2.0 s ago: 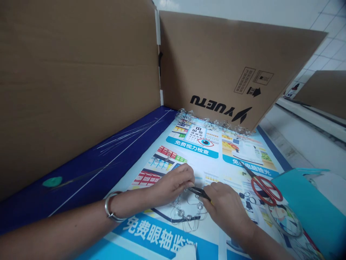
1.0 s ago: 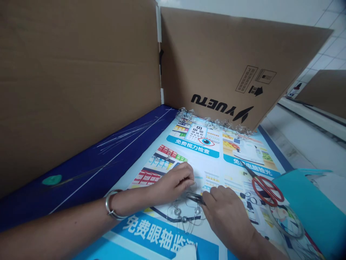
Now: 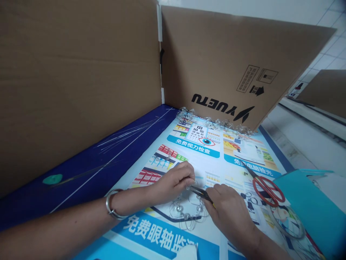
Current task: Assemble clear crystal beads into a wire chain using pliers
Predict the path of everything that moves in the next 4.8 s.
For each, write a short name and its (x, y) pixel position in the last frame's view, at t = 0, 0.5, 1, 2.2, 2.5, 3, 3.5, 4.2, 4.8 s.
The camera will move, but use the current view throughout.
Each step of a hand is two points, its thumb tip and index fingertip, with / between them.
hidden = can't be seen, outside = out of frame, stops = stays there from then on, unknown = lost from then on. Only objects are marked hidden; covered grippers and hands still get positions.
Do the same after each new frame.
black and yellow pliers: (204, 194) (204, 195) (204, 194) (204, 195) (204, 195) (207, 195) (201, 210) (207, 206) (212, 203)
left hand: (194, 179)/(193, 185) (195, 180)/(193, 186) (195, 183)/(194, 188) (195, 184)/(195, 189) (195, 184)/(195, 189) (193, 178)/(192, 184) (190, 175)/(190, 180) (188, 183)/(188, 187) (187, 184)/(188, 187)
right hand: (207, 198)/(208, 199) (207, 199)/(208, 199) (206, 197)/(208, 199) (206, 200)/(208, 202) (205, 199)/(208, 201) (207, 199)/(210, 201) (203, 212)/(201, 206) (218, 207)/(211, 201) (227, 209)/(220, 208)

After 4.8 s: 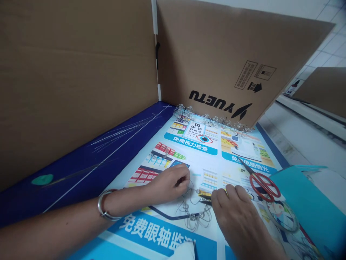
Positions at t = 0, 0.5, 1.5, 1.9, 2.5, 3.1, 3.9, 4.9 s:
black and yellow pliers: (210, 201) (209, 200) (211, 197) (214, 190) (214, 190) (213, 187) (212, 187) (209, 189)
crystal bead wire chain: (191, 211) (191, 207) (190, 202) (194, 200) (195, 198) (192, 198) (190, 198) (188, 199)
left hand: (184, 182)/(185, 185) (188, 178)/(187, 183) (187, 175)/(187, 178) (187, 181)/(187, 184) (187, 184)/(189, 186) (185, 176)/(185, 179) (184, 174)/(184, 177) (185, 172)/(185, 176)
right hand: (225, 206)/(218, 206) (223, 204)/(216, 204) (214, 199)/(217, 202) (217, 194)/(221, 199) (216, 193)/(220, 197) (214, 190)/(218, 192) (212, 190)/(217, 193) (213, 192)/(215, 194)

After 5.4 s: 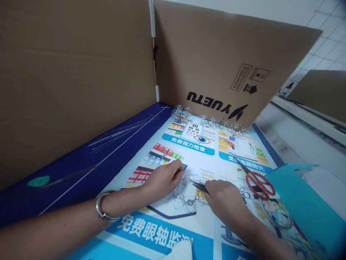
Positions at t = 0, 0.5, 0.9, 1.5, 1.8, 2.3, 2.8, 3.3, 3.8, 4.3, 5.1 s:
crystal bead wire chain: (185, 196) (183, 194) (182, 193) (183, 195) (185, 196) (185, 194) (187, 204) (185, 205) (185, 205) (188, 209) (187, 210)
left hand: (180, 172)/(180, 174) (178, 169)/(178, 171) (182, 169)/(182, 172) (182, 171)/(181, 173) (183, 171)/(181, 174) (182, 168)/(181, 173) (186, 178)/(186, 182) (183, 178)/(183, 179) (183, 177)/(181, 179) (186, 180)/(184, 182) (187, 183)/(184, 184)
right hand: (209, 191)/(210, 193) (211, 193)/(208, 195) (211, 192)/(208, 194) (209, 188)/(209, 189) (209, 190)/(209, 189) (207, 189)/(211, 191) (207, 190)/(210, 191) (206, 190)/(206, 186) (210, 198)/(211, 198) (214, 200)/(208, 197) (211, 196)/(210, 198)

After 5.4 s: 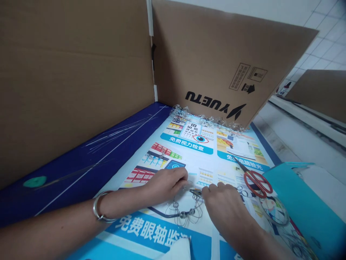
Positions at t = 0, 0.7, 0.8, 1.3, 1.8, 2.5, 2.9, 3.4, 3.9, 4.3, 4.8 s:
crystal bead wire chain: (185, 209) (184, 208) (184, 208) (183, 210) (184, 210) (183, 213) (182, 216) (182, 220) (183, 219) (182, 216) (181, 212)
left hand: (186, 181)/(184, 183) (186, 181)/(183, 182) (187, 182)/(183, 182) (186, 180)/(182, 184) (186, 181)/(183, 183) (186, 185)/(181, 187) (186, 189)/(183, 190) (186, 191)/(185, 193) (186, 187)/(183, 189) (186, 185)/(184, 188) (184, 184)/(183, 186)
right hand: (214, 200)/(209, 200) (211, 197)/(207, 199) (211, 198)/(207, 200) (208, 195)/(208, 199) (210, 199)/(207, 200) (209, 199)/(206, 201) (209, 202)/(206, 204) (210, 202)/(206, 205) (206, 200)/(205, 203) (204, 199)/(205, 201) (202, 196)/(201, 193)

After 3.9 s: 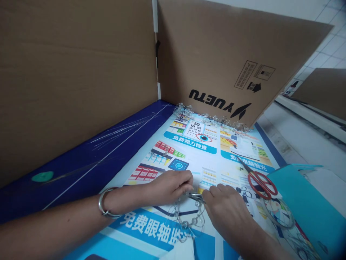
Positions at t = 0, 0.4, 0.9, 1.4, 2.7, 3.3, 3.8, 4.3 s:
black and yellow pliers: (201, 197) (203, 196) (202, 192) (204, 190) (205, 189) (204, 187) (201, 192) (199, 194)
crystal bead wire chain: (187, 219) (187, 216) (186, 211) (186, 215) (186, 214) (184, 211) (185, 212) (185, 214)
right hand: (211, 200)/(209, 204) (209, 199)/(209, 201) (206, 196)/(206, 193) (203, 193)/(203, 191) (203, 193)/(202, 188) (204, 191)/(202, 180) (207, 196)/(204, 189) (208, 198)/(202, 192)

